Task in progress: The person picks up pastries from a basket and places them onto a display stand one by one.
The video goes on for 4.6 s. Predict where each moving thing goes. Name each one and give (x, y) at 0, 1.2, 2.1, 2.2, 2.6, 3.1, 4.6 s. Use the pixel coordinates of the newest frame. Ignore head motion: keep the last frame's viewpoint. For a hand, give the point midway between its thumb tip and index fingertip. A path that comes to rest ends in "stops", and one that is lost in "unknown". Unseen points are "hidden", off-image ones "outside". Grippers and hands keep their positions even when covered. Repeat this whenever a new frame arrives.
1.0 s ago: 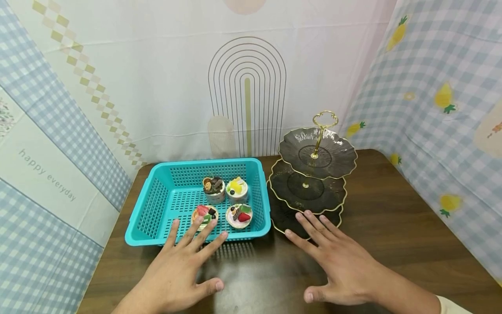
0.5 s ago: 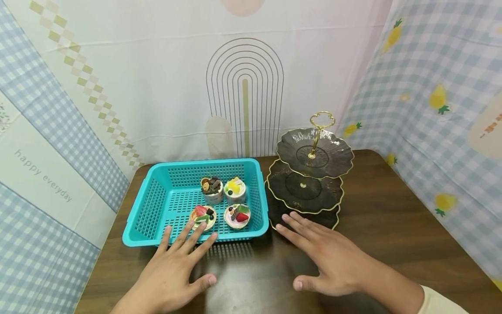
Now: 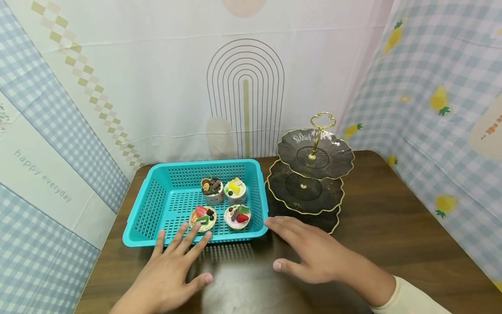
right hand: (271, 241) (235, 212) (231, 208) (231, 207) (232, 196) (232, 187) (233, 185)

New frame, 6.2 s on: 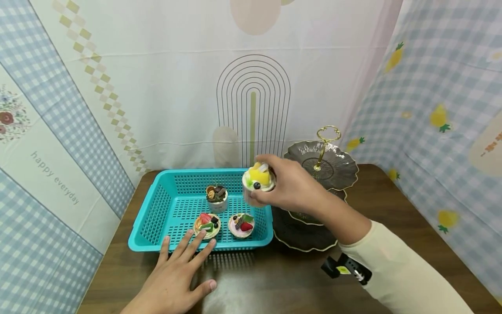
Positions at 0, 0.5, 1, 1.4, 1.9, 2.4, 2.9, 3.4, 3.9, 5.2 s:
mini cake with yellow mango topping: (258, 183) (291, 167) (313, 164) (324, 164) stops
right hand: (256, 176) (289, 158) (311, 152) (322, 152) (326, 153) (334, 150) (313, 158) (265, 186) (246, 194) (228, 195)

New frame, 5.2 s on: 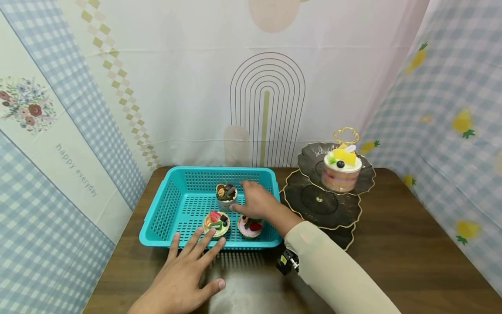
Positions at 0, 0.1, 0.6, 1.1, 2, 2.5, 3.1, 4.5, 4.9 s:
mini cake with chocolate and cookie topping: (227, 195) (227, 195) (227, 195) (227, 195) (226, 195) (227, 195) (232, 194) (258, 197) (271, 203)
right hand: (238, 194) (237, 193) (236, 192) (235, 192) (231, 195) (231, 198) (236, 194) (264, 195) (276, 200)

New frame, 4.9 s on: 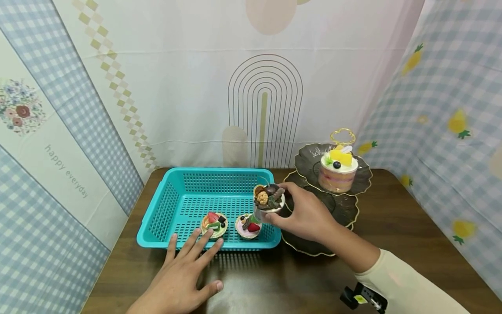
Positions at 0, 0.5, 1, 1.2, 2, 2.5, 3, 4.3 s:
mini cake with chocolate and cookie topping: (268, 203) (286, 206) (300, 206) (306, 206) (320, 206) stops
right hand: (274, 200) (294, 203) (307, 206) (312, 207) (327, 205) (330, 205) (345, 211) (262, 224)

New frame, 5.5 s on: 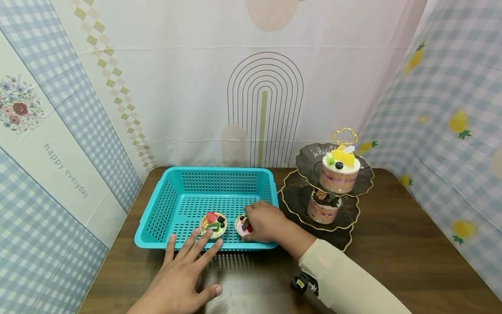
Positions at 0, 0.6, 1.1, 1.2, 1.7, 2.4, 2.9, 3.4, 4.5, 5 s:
pink cream tart with strawberry: (246, 226) (246, 227) (244, 218) (244, 217) (249, 219) (271, 236) (287, 247) (300, 257) (303, 228) (301, 224)
right hand: (246, 226) (249, 232) (242, 216) (242, 215) (245, 219) (266, 236) (281, 249) (293, 258) (303, 235) (300, 228)

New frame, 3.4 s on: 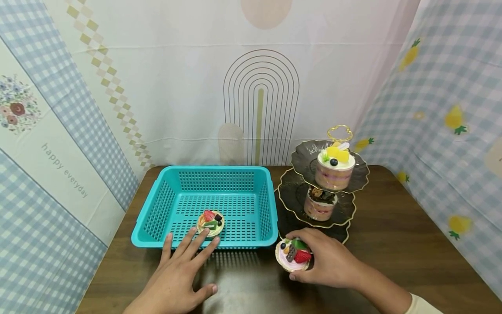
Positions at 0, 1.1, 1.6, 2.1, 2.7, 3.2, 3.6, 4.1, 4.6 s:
pink cream tart with strawberry: (294, 254) (298, 225) (296, 221) stops
right hand: (289, 255) (300, 232) (298, 226) (306, 225) (313, 233) (292, 249) (268, 237) (245, 222) (236, 219)

